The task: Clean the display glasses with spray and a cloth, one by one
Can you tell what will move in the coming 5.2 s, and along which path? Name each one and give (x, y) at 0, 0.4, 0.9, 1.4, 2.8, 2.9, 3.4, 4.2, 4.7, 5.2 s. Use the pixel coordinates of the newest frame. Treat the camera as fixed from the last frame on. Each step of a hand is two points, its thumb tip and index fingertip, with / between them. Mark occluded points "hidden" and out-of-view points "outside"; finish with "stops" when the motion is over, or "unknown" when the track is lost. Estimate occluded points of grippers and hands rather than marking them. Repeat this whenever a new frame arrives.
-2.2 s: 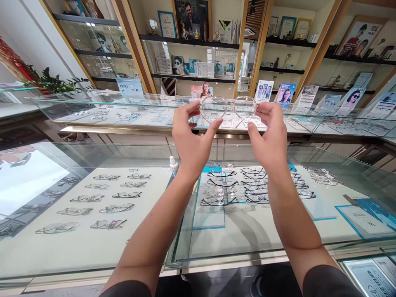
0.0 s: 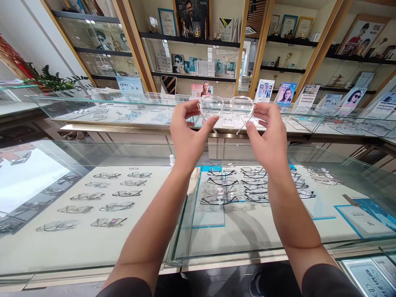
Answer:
clear-framed glasses: (226, 107) (226, 106) (227, 108) (228, 108) (221, 108) (219, 104) (221, 150) (217, 157) (216, 156) (223, 165)
left hand: (218, 119)/(201, 102) (216, 118)/(201, 103) (223, 119)/(201, 101) (219, 119)/(201, 102) (214, 118)/(189, 94) (213, 118)/(187, 94) (213, 160)/(193, 146) (211, 164)/(196, 151) (211, 164)/(198, 146) (223, 175)/(219, 155)
right hand: (250, 124)/(252, 105) (250, 124)/(252, 103) (246, 125)/(253, 108) (249, 123)/(254, 106) (254, 115)/(250, 105) (258, 114)/(250, 105) (248, 151)/(244, 150) (240, 159)/(236, 155) (240, 159)/(235, 157) (230, 169)/(230, 171)

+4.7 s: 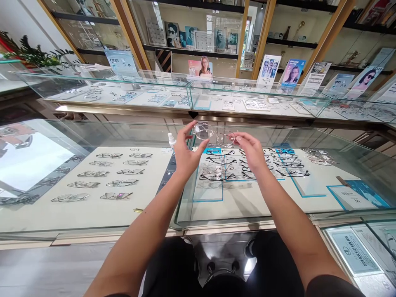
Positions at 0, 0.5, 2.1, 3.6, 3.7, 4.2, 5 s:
clear-framed glasses: (213, 134) (221, 142) (338, 172) hidden hidden hidden (329, 169)
pink-framed round glasses with tag: hidden hidden hidden hidden (337, 163) (324, 156) (245, 141)
left hand: (209, 141)/(195, 123) (220, 152)/(217, 132) (217, 149)/(215, 137) (215, 149)/(213, 136) (214, 148)/(212, 136) (213, 148)/(211, 137) (207, 143)/(207, 137)
right hand: (237, 136)/(233, 135) (227, 146)/(227, 149) (339, 162)/(343, 168) (356, 161)/(351, 161) (358, 155)/(353, 154) (344, 147)/(341, 147) (267, 118)/(258, 120)

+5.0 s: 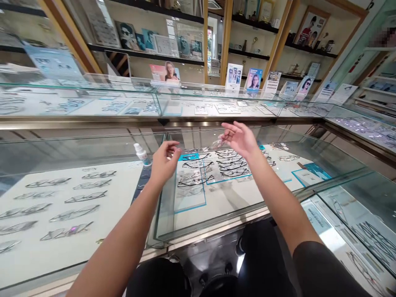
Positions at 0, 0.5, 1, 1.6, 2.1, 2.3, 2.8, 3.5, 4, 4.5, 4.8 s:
pink-framed round glasses with tag: (217, 144) (195, 154) (193, 154) (192, 151) (200, 148) (207, 142) (192, 152) (189, 159) (191, 156) (207, 144) (200, 149)
small white spray bottle: (142, 154) (142, 154) (142, 154) (142, 154) (142, 154) (142, 154) (142, 154) (142, 154) (142, 154) (139, 149) (159, 150)
left hand: (181, 150)/(179, 145) (196, 161)/(198, 158) (197, 159)/(194, 158) (194, 156)/(192, 156) (189, 153)/(185, 155) (186, 154)/(182, 156) (187, 151)/(187, 158) (179, 149)/(181, 150) (143, 149)/(129, 142) (151, 153)/(147, 151) (155, 141)/(165, 151)
right hand: (233, 122)/(225, 124) (214, 138)/(207, 147) (212, 142)/(206, 151) (197, 154)/(196, 156) (203, 147)/(204, 149) (208, 142)/(209, 144) (199, 152)/(201, 155) (196, 166)/(199, 170) (199, 159)/(202, 161) (208, 147)/(211, 148) (201, 150)/(205, 152)

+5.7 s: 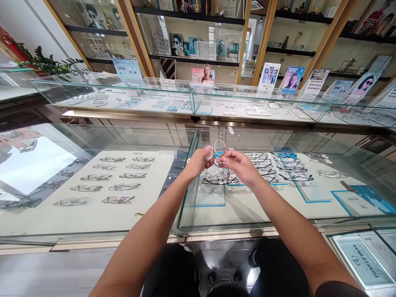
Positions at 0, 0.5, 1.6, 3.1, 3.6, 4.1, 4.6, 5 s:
pink-framed round glasses with tag: (220, 155) (229, 148) (233, 147) (230, 148) (223, 155) (222, 156) (222, 157) (219, 154)
small white spray bottle: (208, 155) (211, 160) (165, 147) stops
beige cleaning cloth: (192, 163) (192, 163) (192, 163) (200, 146) (209, 144) (213, 145) (214, 146) (219, 145)
left hand: (212, 145)/(210, 164) (217, 150)/(212, 168) (173, 151)/(168, 145) (193, 139)/(194, 138) (217, 147)/(212, 142) (219, 148)/(212, 147) (222, 148)/(220, 154) (219, 150)/(221, 147)
right hand: (223, 158)/(223, 161) (231, 150)/(231, 154) (235, 148)/(235, 150) (233, 150)/(234, 152) (224, 155)/(225, 159) (221, 157)/(222, 162) stops

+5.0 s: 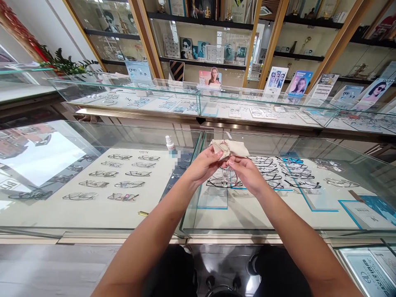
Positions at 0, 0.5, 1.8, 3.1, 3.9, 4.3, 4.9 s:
pink-framed round glasses with tag: (225, 157) (225, 158) (225, 159) (224, 158) (224, 152) (233, 161) (229, 156)
beige cleaning cloth: (230, 148) (230, 151) (225, 150) (224, 151) (218, 148) (215, 159) (220, 167)
left hand: (226, 152)/(227, 150) (229, 155)/(227, 154) (231, 155)/(227, 151) (228, 152)/(224, 152) (215, 138)/(219, 141) (216, 146)/(222, 154) (229, 172)/(232, 167)
right hand: (228, 161)/(228, 167) (227, 163)/(223, 162) (227, 162)/(225, 165) (225, 162)/(222, 166) (230, 159)/(227, 164) (242, 161)/(235, 169) (239, 160)/(236, 162)

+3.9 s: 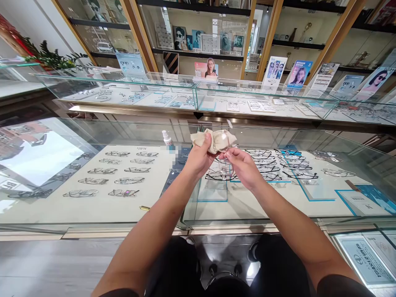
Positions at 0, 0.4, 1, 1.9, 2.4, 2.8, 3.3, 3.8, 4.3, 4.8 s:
pink-framed round glasses with tag: (222, 145) (231, 154) (227, 149) (234, 148) (227, 144) (226, 145) (227, 144) (224, 144) (227, 146) (235, 132)
beige cleaning cloth: (214, 140) (215, 151) (220, 158) (226, 157) (226, 155) (226, 156) (226, 156) (222, 155) (217, 153) (215, 141)
left hand: (212, 131)/(216, 134) (214, 140)/(219, 148) (226, 165)/(230, 161) (234, 161)/(236, 157) (230, 153)/(231, 151) unknown
right hand: (227, 152)/(225, 157) (239, 154)/(232, 162) (236, 153)/(234, 155) (223, 150)/(226, 150) (231, 144)/(228, 147) (229, 146)/(226, 148) (230, 144)/(227, 146) (234, 145)/(228, 145) (229, 149)/(223, 150) (245, 136)/(244, 139)

